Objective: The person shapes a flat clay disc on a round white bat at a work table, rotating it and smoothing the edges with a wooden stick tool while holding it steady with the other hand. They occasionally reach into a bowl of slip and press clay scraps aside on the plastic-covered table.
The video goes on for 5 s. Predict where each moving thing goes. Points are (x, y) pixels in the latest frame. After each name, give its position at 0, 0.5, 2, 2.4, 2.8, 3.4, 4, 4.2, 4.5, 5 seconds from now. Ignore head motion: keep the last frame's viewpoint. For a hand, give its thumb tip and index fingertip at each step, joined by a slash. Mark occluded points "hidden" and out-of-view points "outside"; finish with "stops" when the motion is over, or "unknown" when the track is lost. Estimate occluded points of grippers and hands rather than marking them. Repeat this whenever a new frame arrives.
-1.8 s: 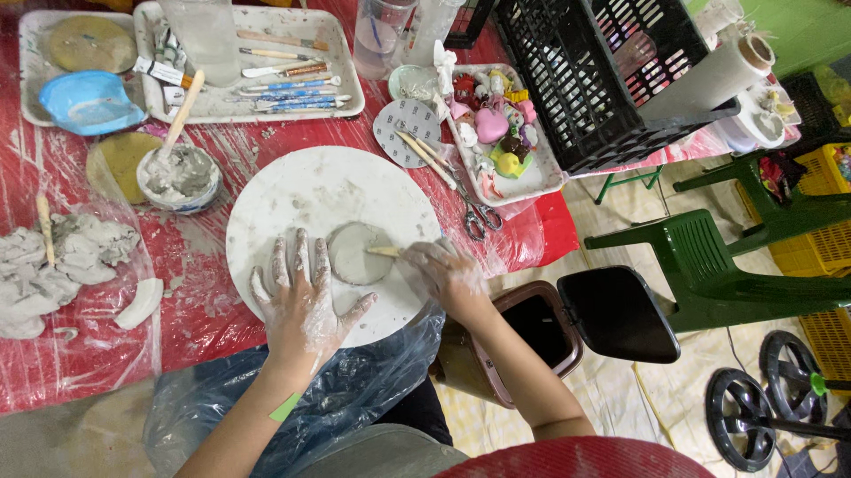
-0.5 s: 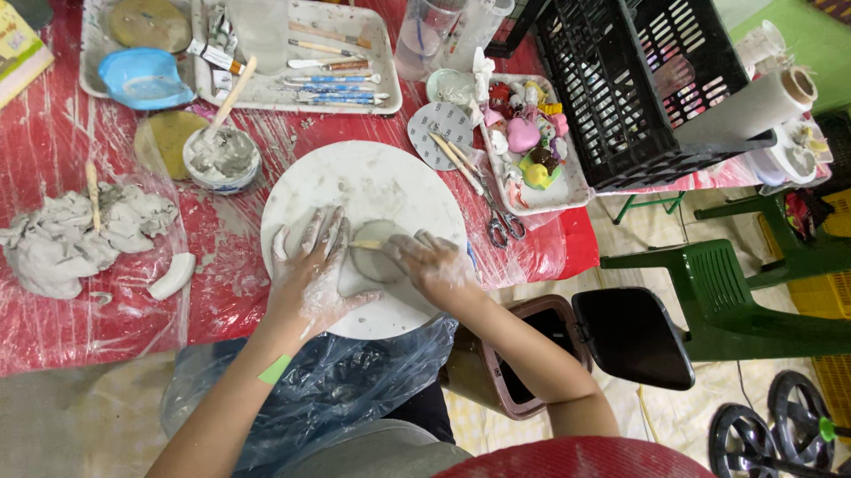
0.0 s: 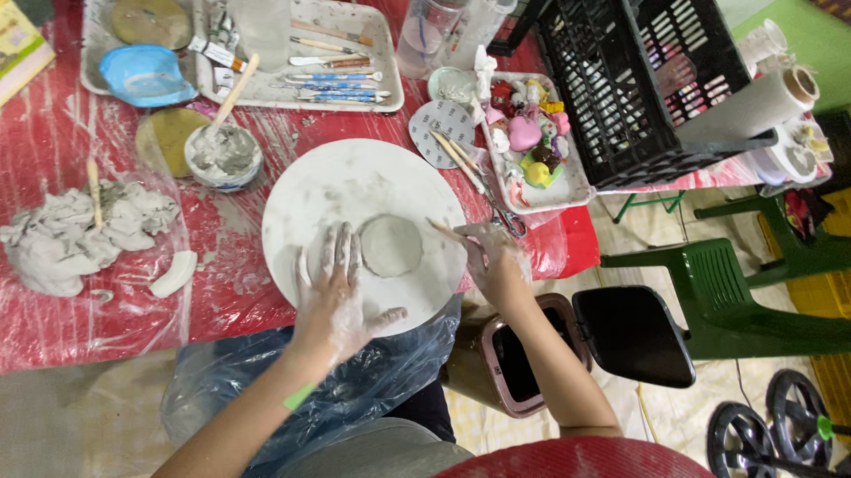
wooden modeling knife: (455, 235) (431, 220) (414, 239) (402, 192) (398, 232) (396, 236) (392, 229) (405, 224) (369, 203) (441, 217)
left hand: (403, 313)/(351, 232) (385, 273)/(358, 194) (389, 263)/(345, 185) (387, 260)/(342, 185) (390, 256)/(344, 185) (373, 265)/(340, 178) (370, 266)/(313, 168) (369, 265)/(318, 170) (366, 265)/(308, 168) (364, 258)/(329, 175)
right hand: (464, 242)/(460, 231) (446, 227)/(440, 215) (434, 252)/(422, 236) (420, 208)/(415, 195) (421, 241)/(407, 224) (423, 243)/(410, 229) (418, 245)/(400, 228) (423, 232)/(412, 223) (396, 216)/(369, 199) (454, 221)/(445, 212)

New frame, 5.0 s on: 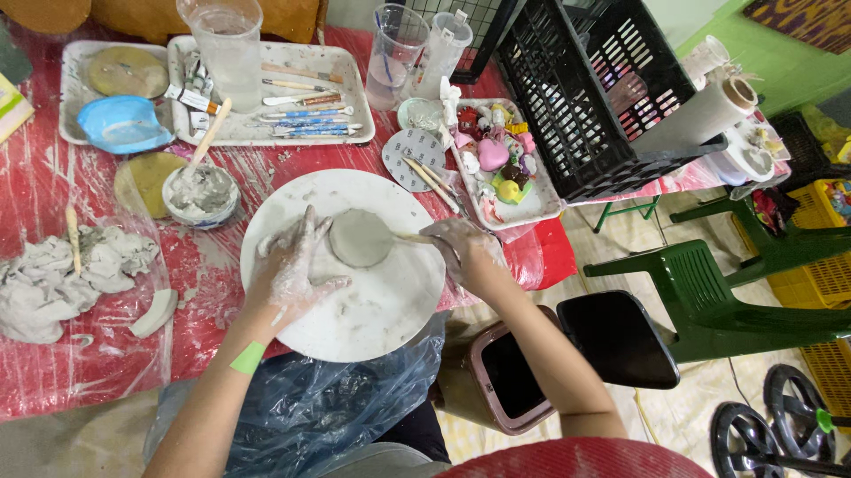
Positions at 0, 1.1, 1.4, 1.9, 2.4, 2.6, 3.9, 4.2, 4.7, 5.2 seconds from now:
wooden modeling knife: (420, 239) (410, 262) (398, 244) (391, 234) (394, 227) (394, 228) (387, 230) (384, 236) (384, 318) (355, 301)
large gray clay pile: (69, 279) (69, 279) (69, 279) (57, 275) (87, 266) (87, 266) (87, 266) (83, 261) (65, 274) (65, 274)
left hand: (348, 284)/(309, 206) (29, 300)/(41, 287) (72, 293)/(25, 261) (69, 274)/outside (12, 303)/(9, 279) outside (53, 264)/(34, 264) (65, 250)/(38, 226) (307, 302)/(280, 247) (317, 318)/(304, 260)
right hand: (434, 242)/(424, 234) (425, 273)/(416, 259) (413, 251)/(408, 239) (403, 240)/(399, 228) (410, 238)/(405, 224) (409, 239)/(405, 225) (402, 241)/(398, 226) (399, 247)/(394, 232) (399, 320)/(393, 309) (380, 311)/(374, 301)

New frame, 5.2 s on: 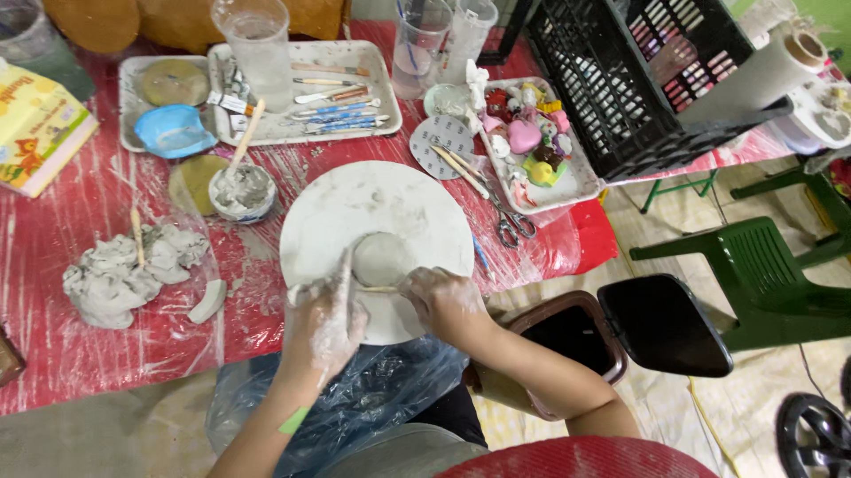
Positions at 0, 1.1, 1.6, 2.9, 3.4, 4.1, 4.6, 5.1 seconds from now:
wooden modeling knife: (390, 289) (448, 213) (440, 231) (431, 234) (393, 220) (403, 229) stops
large gray clay pile: (132, 271) (132, 271) (132, 271) (132, 271) (155, 258) (161, 253) (161, 247) (152, 250)
left hand: (354, 306)/(340, 251) (381, 296)/(343, 237) (413, 280)/(383, 220) (334, 216)/(331, 192) (165, 275)/(94, 249) (166, 238)/(137, 224) (164, 236)/(142, 224) (176, 243)/(172, 220)
right hand: (415, 299)/(408, 290) (451, 225)/(450, 213) (446, 243)/(446, 230) (454, 244)/(451, 219) (405, 241)/(397, 212) (201, 282)/(191, 209) (211, 257)/(187, 204) (201, 247)/(197, 213)

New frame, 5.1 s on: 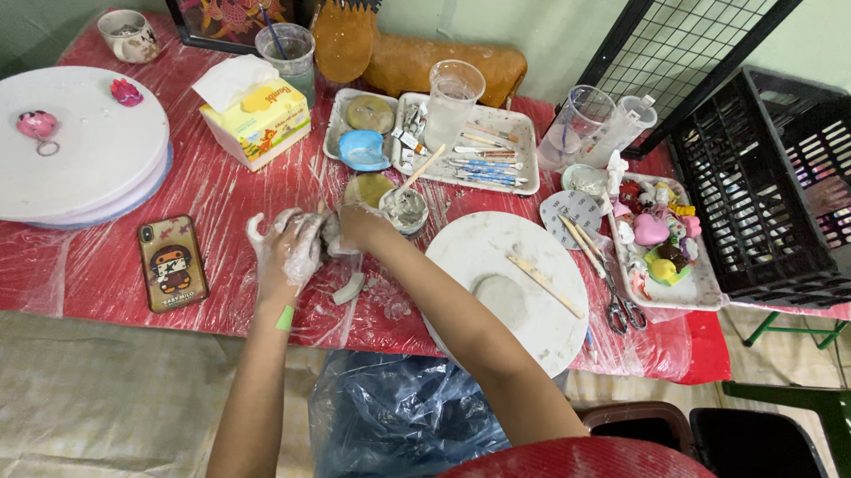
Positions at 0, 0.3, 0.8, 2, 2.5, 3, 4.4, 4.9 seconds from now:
flat gray clay disc: (499, 300) (499, 300) (499, 300) (499, 300) (499, 300) (499, 300) (500, 275) (524, 293)
wooden modeling knife: (545, 285) (545, 285) (545, 285) (335, 279) (362, 256) (349, 273) stops
small gray clay lump: (335, 232) (351, 212) (532, 215) (581, 309) (561, 318) (548, 336) (320, 291) (300, 295)
large gray clay pile: (306, 236) (298, 236) (296, 251) stops
left hand: (314, 236)/(320, 216) (313, 234)/(316, 222) (430, 307)/(424, 281) (307, 302)/(301, 289) (364, 289)/(360, 269) (541, 338)/(540, 307) (340, 287)/(314, 277) (324, 302)/(280, 284)
right hand: (328, 244)/(333, 216) (351, 232)/(352, 204) (567, 200)/(515, 191) (602, 306)/(584, 280) (571, 314)/(560, 297) (578, 357)/(582, 292) (458, 297)/(459, 249) (327, 261)/(320, 242)

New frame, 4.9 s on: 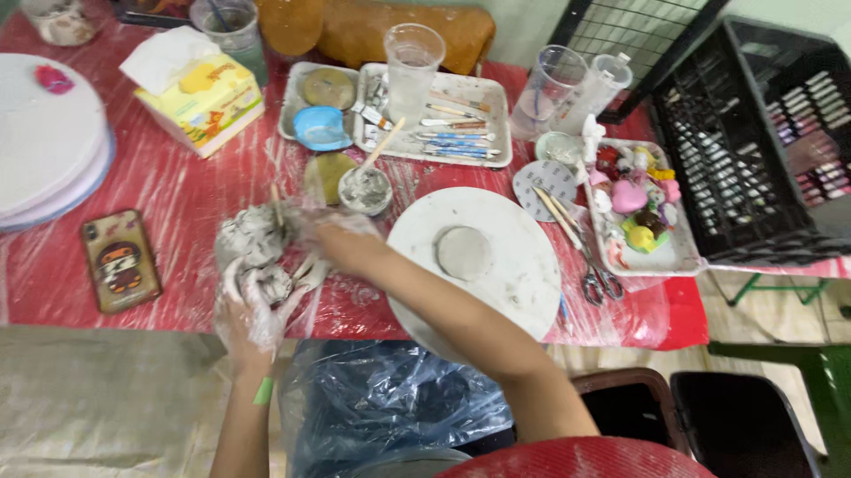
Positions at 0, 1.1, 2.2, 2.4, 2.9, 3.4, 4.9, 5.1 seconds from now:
wooden spatula tool: (558, 219) (563, 270) (472, 319) (481, 322) (477, 329) (479, 331) (501, 310) (498, 310)
left hand: (300, 290)/(253, 274) (409, 311)/(399, 272) (434, 330)/(411, 267) (445, 334)/(413, 268) (439, 335)/(416, 283) (434, 318)/(435, 293) (442, 302)/(434, 256) (442, 296)/(429, 250)
right hand: (301, 247)/(292, 228) (564, 291)/(550, 264) (494, 347)/(480, 324) (499, 359)/(484, 330) (492, 360)/(483, 334) (496, 371)/(489, 339) (508, 338)/(506, 312) (503, 341)/(499, 315)

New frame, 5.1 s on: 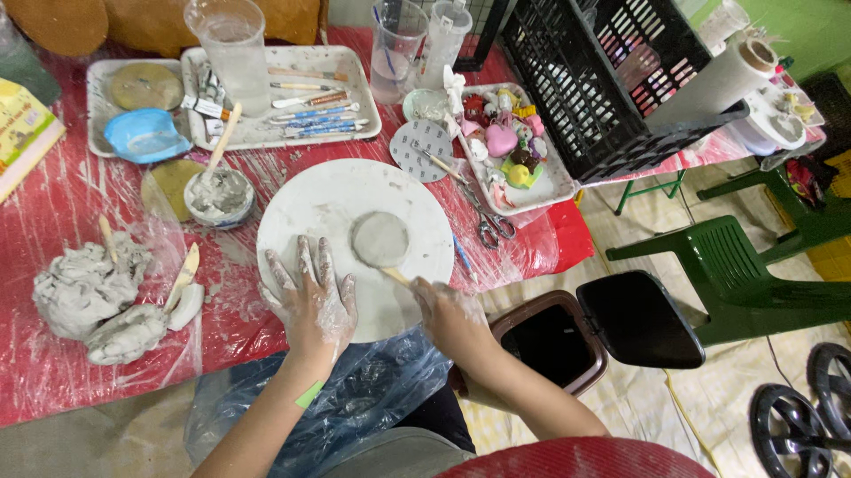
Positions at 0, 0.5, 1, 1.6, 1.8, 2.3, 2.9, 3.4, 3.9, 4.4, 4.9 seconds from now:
flat gray clay disc: (380, 239) (380, 239) (380, 239) (380, 239) (380, 239) (380, 239) (380, 239) (380, 239) (380, 239) (380, 239) (352, 234)
wooden spatula tool: (404, 280) (392, 278) (420, 270) (417, 258) (413, 250) (424, 242) (414, 243) (382, 222) (386, 228) (346, 202) (387, 202)
left hand: (352, 282)/(325, 240) (363, 286)/(325, 250) (354, 286)/(322, 248) (331, 282)/(318, 238) (332, 284)/(319, 239) (320, 269)/(319, 229) (316, 229)/(323, 206) (332, 207)/(337, 189) (317, 231)/(320, 204) (322, 237)/(308, 199) (362, 270)/(347, 225)
right hand: (424, 308)/(414, 284) (410, 314)/(400, 284) (438, 288)/(430, 272) (443, 277)/(429, 255) (434, 262)/(414, 245) (443, 249)/(433, 239) (430, 241)/(420, 236) (396, 225)/(384, 218) (404, 230)/(392, 224) (368, 208)/(356, 197) (411, 217)/(403, 205)

